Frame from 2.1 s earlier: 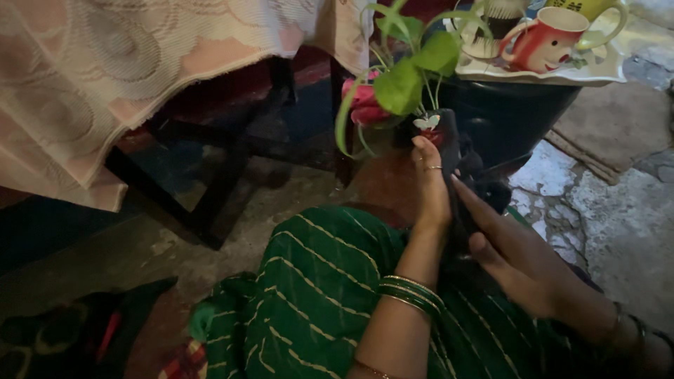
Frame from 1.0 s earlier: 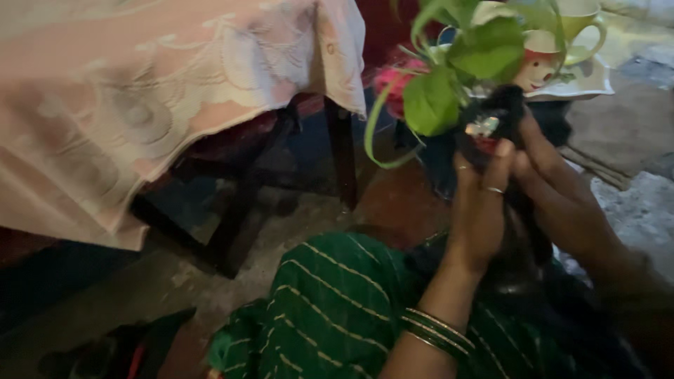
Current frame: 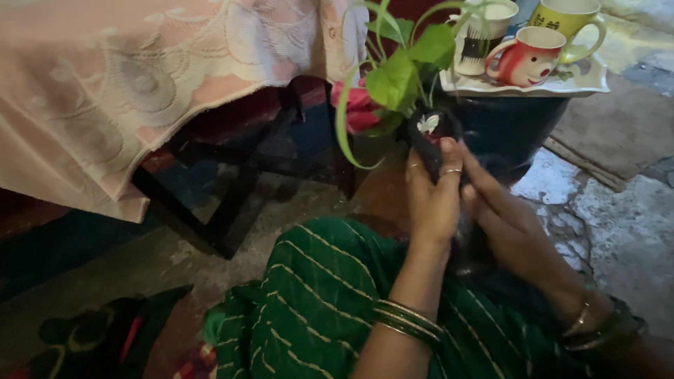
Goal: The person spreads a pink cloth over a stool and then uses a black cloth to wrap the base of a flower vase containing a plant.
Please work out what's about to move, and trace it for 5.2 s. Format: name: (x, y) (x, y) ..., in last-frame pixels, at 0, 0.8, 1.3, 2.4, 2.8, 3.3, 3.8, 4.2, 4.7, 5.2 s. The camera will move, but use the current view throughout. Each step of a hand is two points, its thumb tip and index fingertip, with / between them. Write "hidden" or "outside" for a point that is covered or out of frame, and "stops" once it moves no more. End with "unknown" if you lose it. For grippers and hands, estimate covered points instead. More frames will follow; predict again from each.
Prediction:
dark flower vase with plant: (433, 132) (426, 153) (401, 139) (425, 141) (470, 141) (402, 146) (434, 156) (439, 134) (429, 139) (483, 133)
black cloth: (470, 216) (538, 206) (514, 188) (471, 180) (504, 156) (455, 229) (469, 216) (492, 197) (519, 191) (532, 152)
left hand: (452, 141)/(442, 136) (442, 188)/(399, 137) (433, 164)/(378, 130) (435, 146)/(417, 141) (473, 151)/(456, 140) (420, 152)/(401, 142) (460, 177)/(443, 135) (446, 143)/(445, 131) (415, 159)/(428, 156) (517, 150)/(481, 147)
right hand: (466, 192)/(465, 145) (537, 231)/(533, 180) (546, 158)/(550, 127) (477, 201)/(470, 188) (496, 191)/(491, 186) (465, 270)/(458, 218) (468, 251)/(468, 180) (492, 194)/(475, 192) (535, 197)/(522, 194) (528, 155)/(498, 157)

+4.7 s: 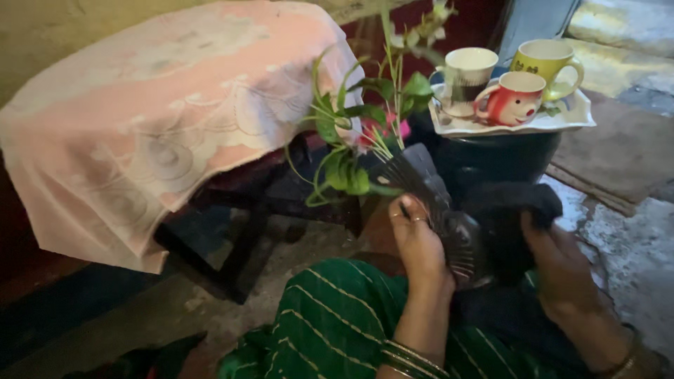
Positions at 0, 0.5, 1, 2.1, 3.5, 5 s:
dark flower vase with plant: (417, 177) (462, 174) (463, 177) (539, 202) (524, 200) (516, 199)
black cloth: (508, 221) (515, 184) (524, 214) (563, 211) (563, 207) (555, 215)
left hand: (405, 197)/(419, 192) (491, 192)/(464, 184) (485, 193)/(451, 179) (544, 237)/(526, 197) (521, 248)/(507, 201) (527, 250)/(502, 203)
right hand: (522, 227)/(511, 224) (511, 187)/(485, 189) (534, 252)/(532, 222) (567, 194)/(551, 197) (540, 202)/(544, 207) (528, 212)/(549, 193)

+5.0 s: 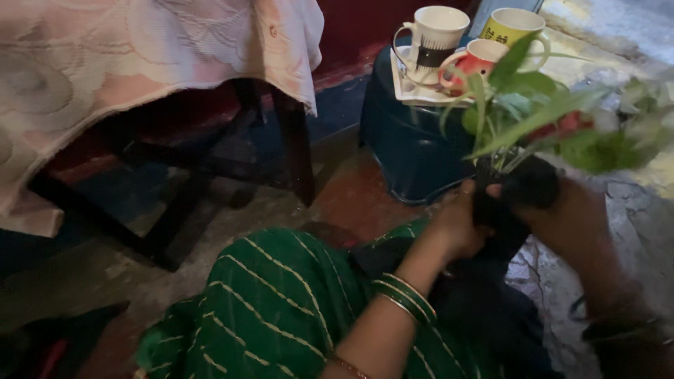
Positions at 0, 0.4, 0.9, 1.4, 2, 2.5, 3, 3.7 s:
black cloth: (521, 200) (517, 198) (522, 187) (528, 190) (528, 188) (527, 191) (518, 192) (527, 185)
left hand: (488, 235)/(469, 185) (492, 229)/(475, 181) (490, 229)/(474, 179) (496, 235)/(470, 179) (493, 232)/(474, 178) (492, 233)/(481, 178) (490, 229)/(484, 178) (482, 221)/(473, 186)
right hand: (495, 194)/(519, 176) (502, 194)/(517, 177) (506, 192)/(521, 175) (504, 201)/(512, 180) (500, 197)/(504, 178) (502, 196)/(525, 184) (508, 190)/(526, 176) (507, 190)/(514, 171)

